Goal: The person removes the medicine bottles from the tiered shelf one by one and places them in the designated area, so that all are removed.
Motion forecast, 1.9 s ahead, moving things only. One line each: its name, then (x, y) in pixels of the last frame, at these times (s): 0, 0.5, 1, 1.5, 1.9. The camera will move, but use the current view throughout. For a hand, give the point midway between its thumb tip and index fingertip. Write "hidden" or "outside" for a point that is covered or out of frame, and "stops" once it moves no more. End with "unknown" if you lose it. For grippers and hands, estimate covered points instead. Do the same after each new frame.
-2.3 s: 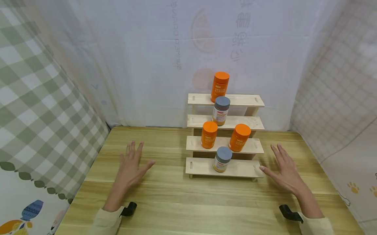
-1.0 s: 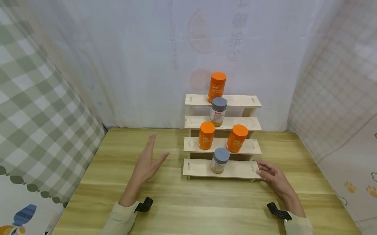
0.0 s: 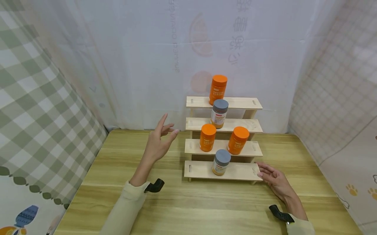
left hand: (175, 122) (182, 108) (193, 98) (204, 91) (212, 87)

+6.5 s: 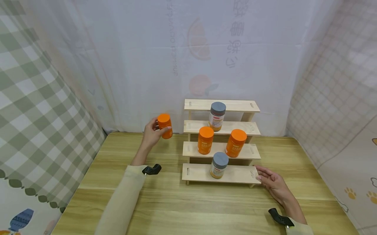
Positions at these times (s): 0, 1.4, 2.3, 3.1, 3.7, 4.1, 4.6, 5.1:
orange medicine bottle: (166, 126) (163, 138) stops
left hand: (170, 122) (167, 136) (165, 136) (159, 129) (160, 123) (164, 120) (172, 118) (183, 115)

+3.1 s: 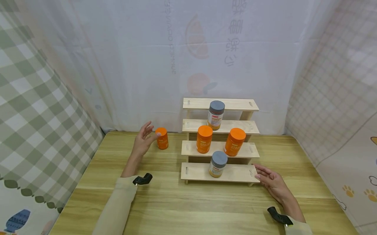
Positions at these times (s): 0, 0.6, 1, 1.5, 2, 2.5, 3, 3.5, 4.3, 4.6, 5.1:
left hand: (157, 128) (159, 122) (163, 119) (171, 117) (181, 114) (194, 113) (206, 110) (215, 107) (222, 109) stops

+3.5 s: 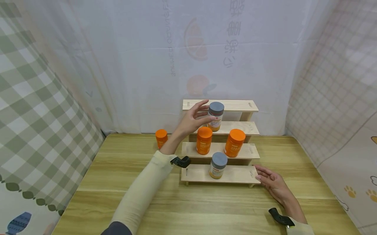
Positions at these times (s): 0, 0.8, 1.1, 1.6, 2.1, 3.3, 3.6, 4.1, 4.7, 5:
white medicine bottle with gray cap: (216, 117) (215, 116) (215, 116) (213, 116) (208, 116) (188, 117) (183, 117) (173, 116) (157, 117) (151, 120)
left hand: (214, 109) (222, 110) (222, 110) (220, 109) (216, 109) (194, 109) (188, 109) (176, 109) (160, 111) (153, 113)

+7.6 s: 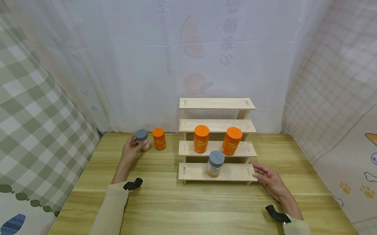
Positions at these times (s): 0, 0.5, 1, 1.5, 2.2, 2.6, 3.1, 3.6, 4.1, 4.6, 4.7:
left hand: (143, 137) (140, 136) (139, 136) (146, 137) (162, 142) (174, 142) (188, 141) (198, 137) (206, 136) stops

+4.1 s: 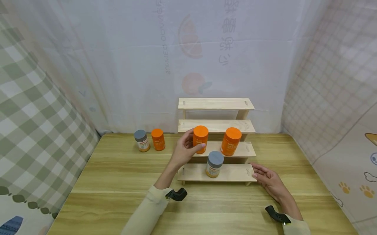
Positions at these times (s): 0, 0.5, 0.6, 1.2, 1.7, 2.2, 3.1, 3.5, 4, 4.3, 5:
orange medicine bottle: (200, 140) (200, 140) (200, 139) (195, 140) (187, 142) (177, 141) (162, 144) (159, 147) (158, 150) stops
left hand: (205, 137) (206, 137) (205, 137) (200, 138) (193, 139) (181, 140) (166, 142) (164, 145) (162, 148) stops

